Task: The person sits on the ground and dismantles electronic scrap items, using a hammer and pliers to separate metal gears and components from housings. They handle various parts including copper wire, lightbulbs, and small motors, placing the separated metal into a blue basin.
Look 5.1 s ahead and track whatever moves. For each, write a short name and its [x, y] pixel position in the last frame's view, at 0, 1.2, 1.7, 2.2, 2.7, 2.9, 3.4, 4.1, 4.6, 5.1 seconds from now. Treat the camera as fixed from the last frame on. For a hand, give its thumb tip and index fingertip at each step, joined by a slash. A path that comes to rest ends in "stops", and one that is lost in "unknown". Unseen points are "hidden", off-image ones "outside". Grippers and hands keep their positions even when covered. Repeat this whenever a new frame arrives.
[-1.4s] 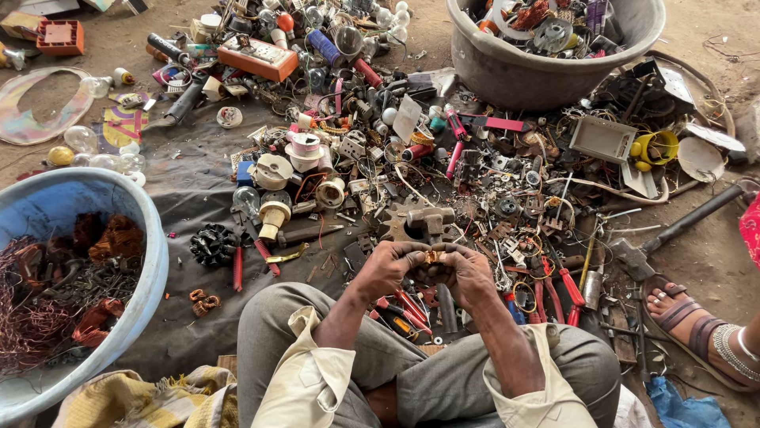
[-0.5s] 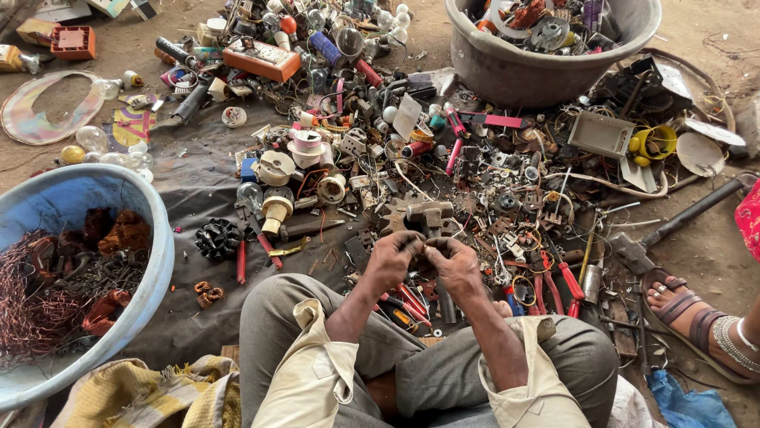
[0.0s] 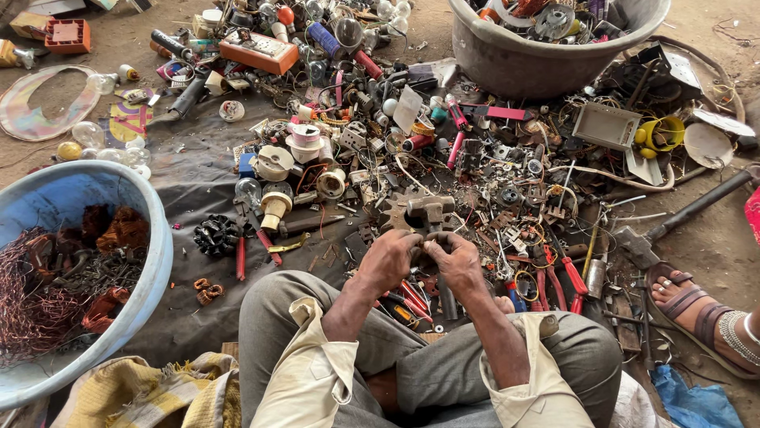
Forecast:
left hand: [411, 247]/[419, 239] [409, 243]/[407, 224] [416, 241]/[416, 233] [407, 248]/[411, 248] [418, 244]/[420, 237] [418, 240]/[423, 235] [409, 242]/[411, 239] [414, 241]/[417, 237] stops
right hand: [429, 243]/[426, 239] [414, 259]/[416, 241] [423, 255]/[418, 253] [437, 234]/[429, 235] [429, 244]/[427, 233] [428, 241]/[423, 230] [429, 253]/[422, 233] [421, 252]/[416, 238] [428, 241]/[428, 241] [426, 240]/[427, 238]

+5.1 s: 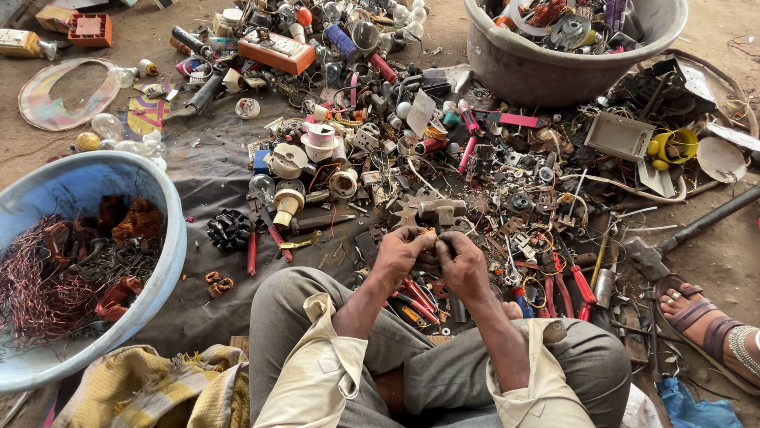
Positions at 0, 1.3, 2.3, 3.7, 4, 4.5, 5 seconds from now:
small copper-wound coil: [430, 237] hidden [429, 244] [427, 251] [441, 249] [375, 233] [366, 253]
left hand: [430, 237]/[431, 236] [432, 263]/[425, 267] [418, 245]/[428, 234] [424, 253]/[423, 252] [435, 262]/[435, 262] [367, 235]/[367, 222] [346, 231]/[357, 237]
right hand: [440, 242]/[440, 241] [441, 247]/[436, 247] [444, 243]/[440, 246] [432, 251]/[436, 253] [450, 244]/[449, 250] [476, 245]/[480, 243] [468, 261]/[472, 260]

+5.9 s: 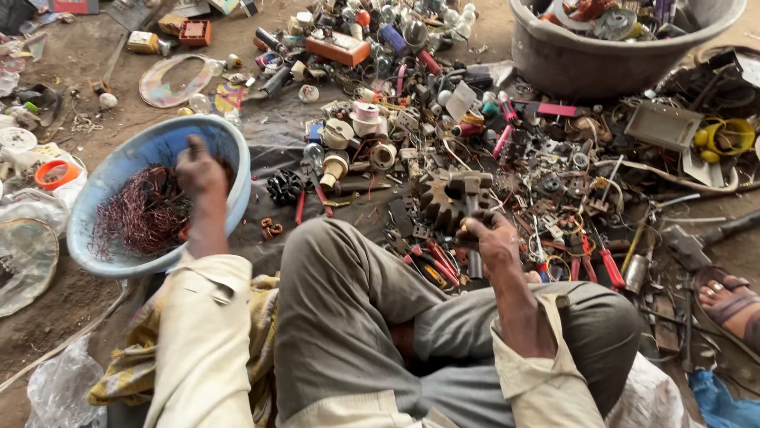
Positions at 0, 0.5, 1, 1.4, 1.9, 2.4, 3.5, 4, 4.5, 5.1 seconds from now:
small steel-handled hammer: [471, 204] [471, 204] [471, 204] [471, 204] [471, 204] [471, 204] [447, 193] [449, 194] [466, 189] [458, 197]
small white switch piece: hidden hidden hidden [399, 113] [394, 108] [409, 173] [417, 181] [419, 184] [423, 185] [417, 159]
left hand: [193, 132]/[199, 152] [357, 149]/[356, 160] [414, 174]/[410, 176] [405, 164]/[400, 163] [399, 162]/[400, 166] [400, 165]/[409, 180] [412, 189]/[409, 195] [408, 188]/[408, 197] [408, 194]/[411, 200] [412, 164]/[418, 170]
right hand: [469, 221]/[472, 215] [460, 221]/[461, 211] [375, 117]/[393, 92] [406, 117]/[406, 116] [403, 112]/[401, 111] [437, 201]/[446, 191] [443, 213]/[459, 208] [444, 212]/[460, 198] [454, 209]/[461, 207] [440, 220]/[449, 210]

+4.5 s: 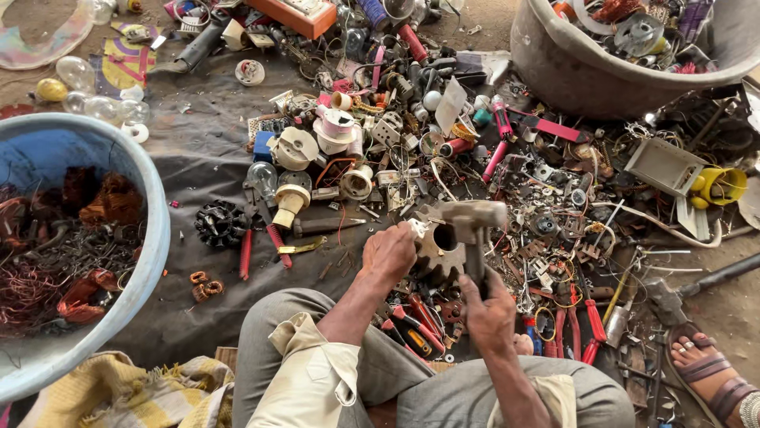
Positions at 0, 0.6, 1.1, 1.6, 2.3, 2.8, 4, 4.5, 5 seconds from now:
small steel-handled hammer: [474, 243] [462, 248] [464, 254] stops
red and black handled pliers: [424, 313] [424, 313] [418, 306] [442, 265] [434, 265] [426, 278] [436, 262] [420, 275] [418, 283]
small white switch piece: [419, 227] [418, 204] [409, 197] [415, 201] [410, 214] [390, 218] [395, 213] [401, 231] [396, 231]
left hand: [400, 237]/[402, 243] [411, 210]/[417, 215] [402, 211]/[409, 209] [412, 212]/[408, 207] [409, 207]/[406, 207] [375, 186]/[395, 201] [392, 197]/[409, 195] [399, 219]/[417, 215] [392, 219]/[402, 214]
right hand: [463, 278]/[468, 268] [443, 285]/[454, 271] [402, 343]/[410, 323] [431, 293]/[425, 271] [428, 294]/[429, 284] [419, 308]/[412, 276] [425, 301]/[421, 270] [417, 308]/[409, 288] [412, 317]/[407, 293]

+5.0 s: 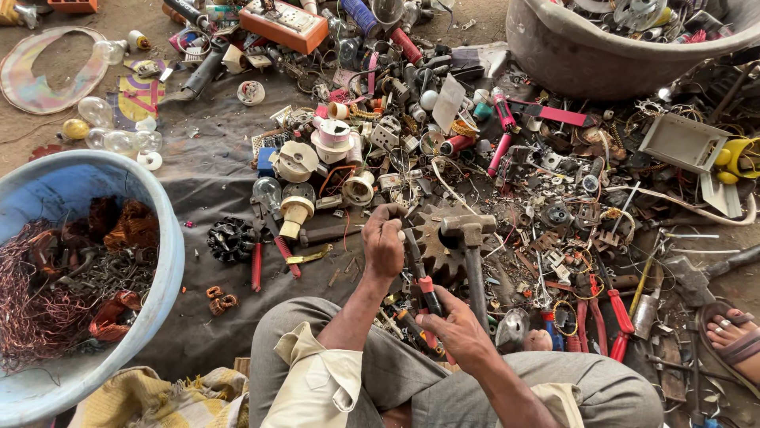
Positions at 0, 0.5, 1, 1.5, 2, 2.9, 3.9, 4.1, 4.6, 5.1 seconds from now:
red and black handled pliers: [425, 283] [425, 282] [426, 286] [430, 284] [425, 289] [427, 275] [415, 275] [409, 279] [404, 280] [402, 284]
small white switch piece: [399, 233] [403, 237] [403, 242] [403, 244] hidden hidden [267, 275] [280, 272] [248, 346] hidden
left hand: [395, 222]/[405, 216] [392, 211]/[405, 207] [393, 211]/[408, 231] [391, 212]/[410, 238] [388, 216]/[400, 238] [410, 232]/[414, 230] [247, 261]/[269, 251] [273, 266]/[284, 256] [261, 357]/[240, 331] [310, 225]/[294, 213]
right hand: [420, 317]/[415, 294] [408, 307]/[416, 293] [411, 313]/[411, 293] [426, 297]/[427, 279] [421, 287]/[427, 272] [416, 302]/[420, 278] [409, 296]/[412, 289] [405, 300]/[407, 281] [400, 303]/[403, 290] [399, 306]/[406, 298]

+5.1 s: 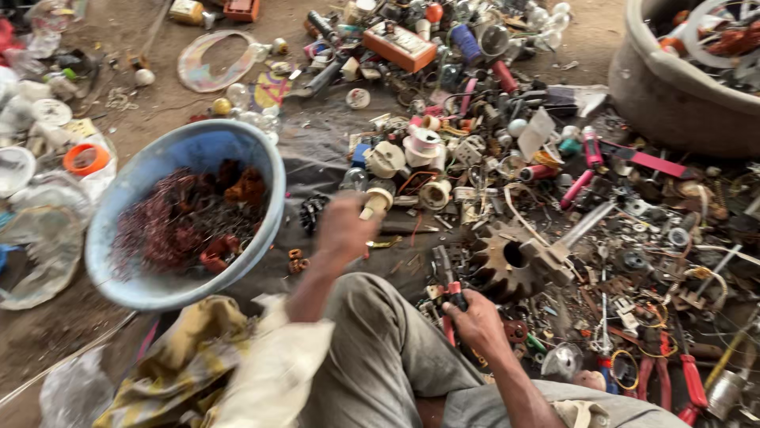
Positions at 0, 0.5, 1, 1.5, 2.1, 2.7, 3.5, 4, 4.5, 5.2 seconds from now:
small steel-handled hammer: [563, 247] [563, 247] [563, 247] [563, 247] [563, 247] [563, 247] [563, 247] [563, 247] [567, 211] [519, 211]
red and black handled pliers: [452, 288] [442, 289] [442, 290] [444, 286] hidden hidden [485, 319] stops
round metal motor: [381, 187] [381, 187] [407, 189] [436, 191] [483, 248] [478, 257] [500, 255] [476, 237] stops
cream bulb holder: [375, 203] [372, 197] [355, 209] [357, 195] stops
left hand: [380, 211]/[369, 198] [378, 213]/[367, 186] [391, 196]/[391, 176] [423, 183]/[426, 169] [458, 226]/[481, 228] [465, 222]/[498, 231] [490, 249]/[496, 228] [480, 257]/[469, 216] [482, 256]/[476, 211] [490, 263]/[475, 212]
right hand: [445, 305]/[453, 301] [439, 307]/[454, 310] [441, 306]/[449, 296] [442, 293]/[455, 277] [482, 268]/[494, 264] [466, 273]/[516, 237] [520, 272]/[505, 244] [560, 245]/[567, 226] [579, 232]/[564, 222] [527, 282]/[533, 290]

